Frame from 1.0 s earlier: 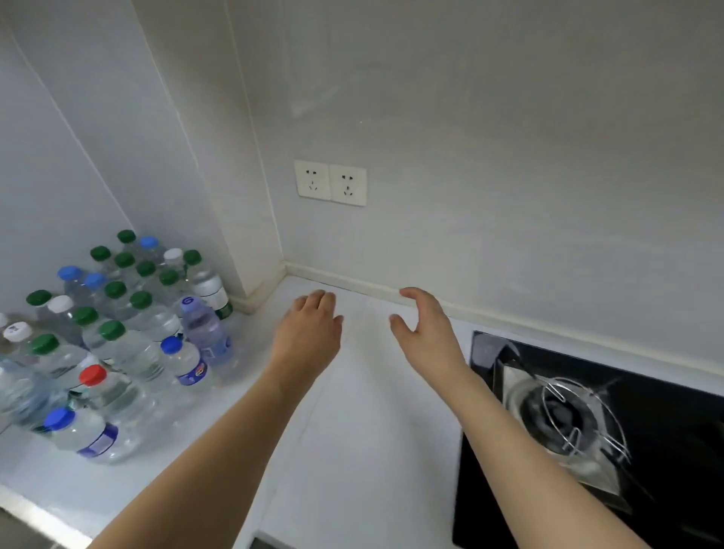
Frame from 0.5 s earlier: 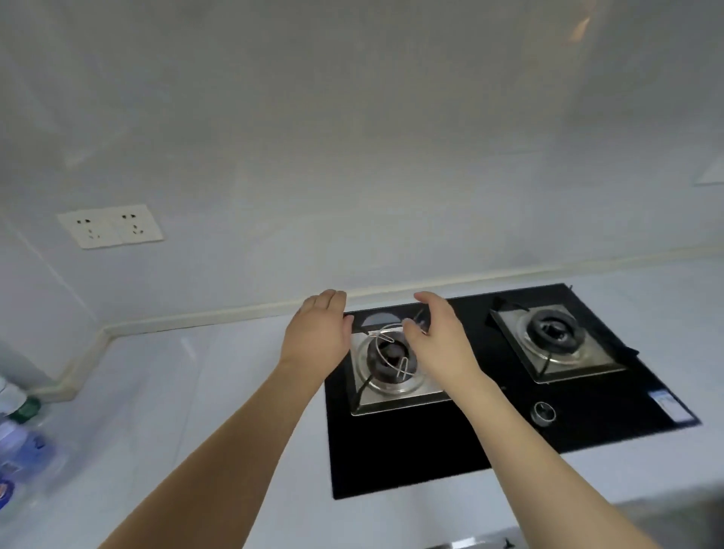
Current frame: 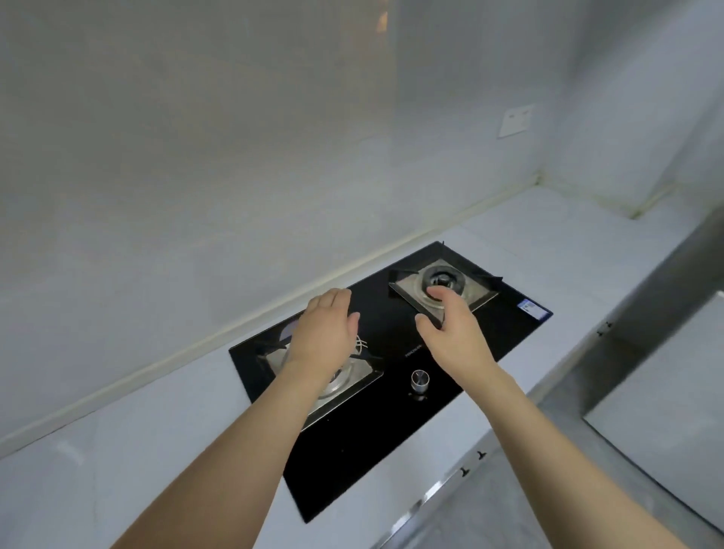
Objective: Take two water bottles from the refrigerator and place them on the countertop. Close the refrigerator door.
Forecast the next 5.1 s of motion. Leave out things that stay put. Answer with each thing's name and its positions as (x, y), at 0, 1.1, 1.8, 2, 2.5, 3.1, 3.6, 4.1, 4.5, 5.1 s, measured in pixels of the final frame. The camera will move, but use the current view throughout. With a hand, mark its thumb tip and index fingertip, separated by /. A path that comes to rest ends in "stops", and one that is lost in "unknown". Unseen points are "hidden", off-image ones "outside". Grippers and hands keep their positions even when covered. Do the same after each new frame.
left hand: (355, 309)/(347, 286) outside outside outside outside unknown
right hand: (419, 312)/(428, 283) outside outside outside outside unknown

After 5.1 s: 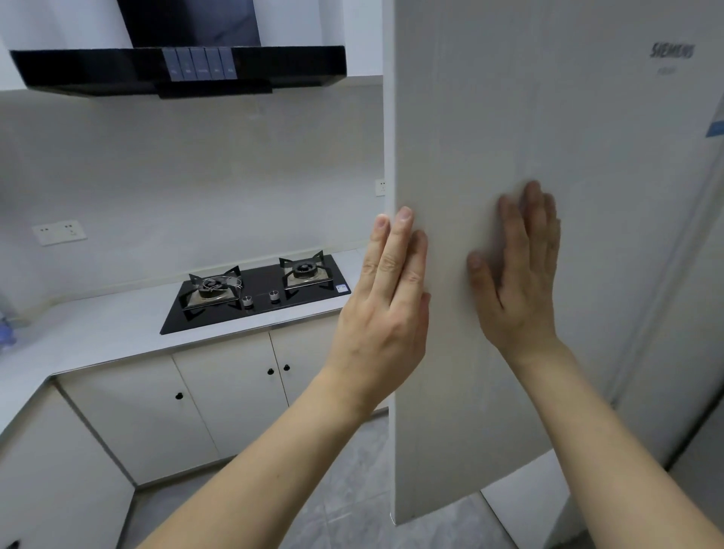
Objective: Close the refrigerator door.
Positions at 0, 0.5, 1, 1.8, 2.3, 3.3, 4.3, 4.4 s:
white Siemens refrigerator door: (537, 243) (523, 235) (526, 227) (540, 220) (539, 212) (613, 213) (662, 220) (668, 220)
left hand: (414, 284)/(409, 234) (396, 251)/(384, 210) (387, 230)/(374, 194) (388, 201)/(379, 175) (398, 191)/(388, 165) (442, 169)/(437, 149) (475, 161)/(471, 144) (479, 161)/(476, 143)
right hand: (478, 247)/(511, 197) (437, 223)/(468, 178) (425, 207)/(449, 166) (429, 189)/(445, 153) (431, 183)/(443, 150) (467, 169)/(473, 142) (489, 163)/(499, 139) (493, 165)/(501, 139)

